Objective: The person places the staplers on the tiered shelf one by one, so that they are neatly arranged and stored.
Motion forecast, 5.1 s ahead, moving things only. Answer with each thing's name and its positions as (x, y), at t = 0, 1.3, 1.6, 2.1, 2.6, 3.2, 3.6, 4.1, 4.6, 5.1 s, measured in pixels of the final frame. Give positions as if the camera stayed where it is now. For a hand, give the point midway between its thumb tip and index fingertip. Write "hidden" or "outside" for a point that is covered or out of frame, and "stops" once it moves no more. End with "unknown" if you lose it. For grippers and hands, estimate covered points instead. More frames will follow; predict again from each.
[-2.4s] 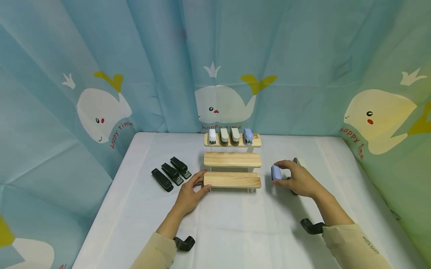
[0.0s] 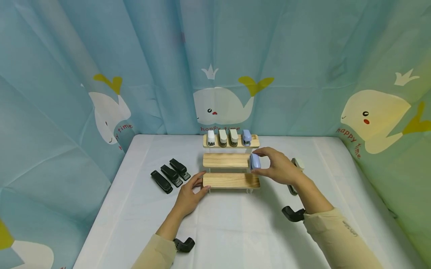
light blue mini stapler: (255, 161) (240, 160) (235, 161) (230, 161) (225, 161) (220, 160) (218, 159) stops
right hand: (261, 162) (246, 162) (242, 162) (236, 162) (231, 162) (226, 160) (224, 159) stops

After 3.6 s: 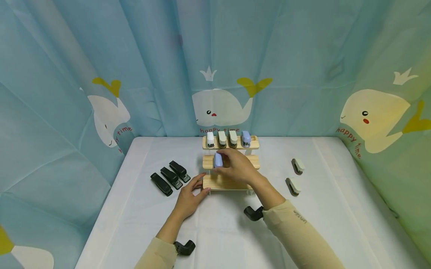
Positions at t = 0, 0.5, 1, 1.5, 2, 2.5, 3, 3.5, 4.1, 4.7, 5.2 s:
right hand: (224, 160) (223, 160) (222, 159) (222, 159) (225, 159) (230, 159) (238, 160) (246, 161) (258, 161) (268, 161) (277, 160)

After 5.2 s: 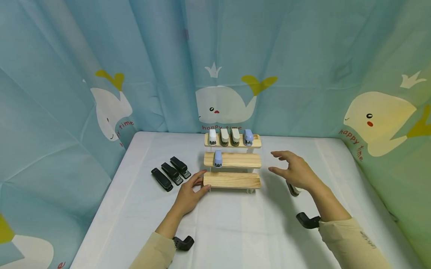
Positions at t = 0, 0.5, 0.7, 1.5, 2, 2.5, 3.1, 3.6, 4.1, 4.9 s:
right hand: (278, 160) (286, 166) (288, 168) (297, 179) (299, 182) (300, 185) (301, 186) (300, 187) (298, 187) (293, 185)

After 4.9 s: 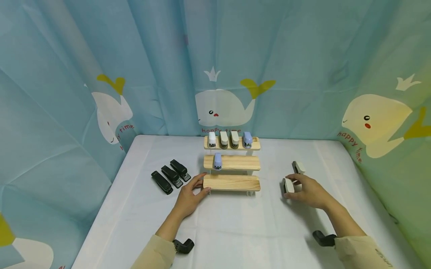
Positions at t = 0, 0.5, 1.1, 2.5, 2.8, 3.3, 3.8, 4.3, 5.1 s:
cream mini stapler: (288, 187) (283, 183) (278, 179) (265, 170) (261, 167) (254, 165) (248, 164) (244, 163) (236, 161)
right hand: (293, 186) (288, 183) (283, 179) (271, 169) (268, 167) (260, 166) (254, 164) (250, 163) (241, 161)

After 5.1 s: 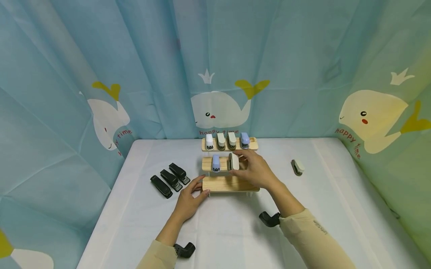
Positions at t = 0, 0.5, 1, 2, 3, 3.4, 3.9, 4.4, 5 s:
right hand: (239, 162) (237, 161) (234, 161) (234, 160) (254, 155) (268, 155) (281, 155) (289, 155) (297, 157)

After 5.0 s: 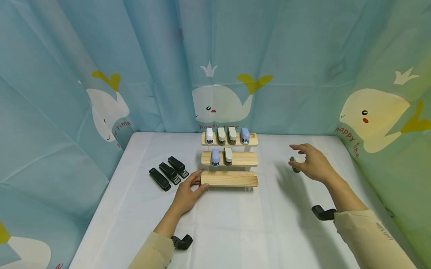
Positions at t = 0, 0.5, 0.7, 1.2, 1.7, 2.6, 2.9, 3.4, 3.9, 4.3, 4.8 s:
right hand: (297, 155) (303, 156) (304, 158) (305, 161) (305, 163) (304, 162) (304, 162) (304, 164) (303, 164) (302, 165) (297, 166)

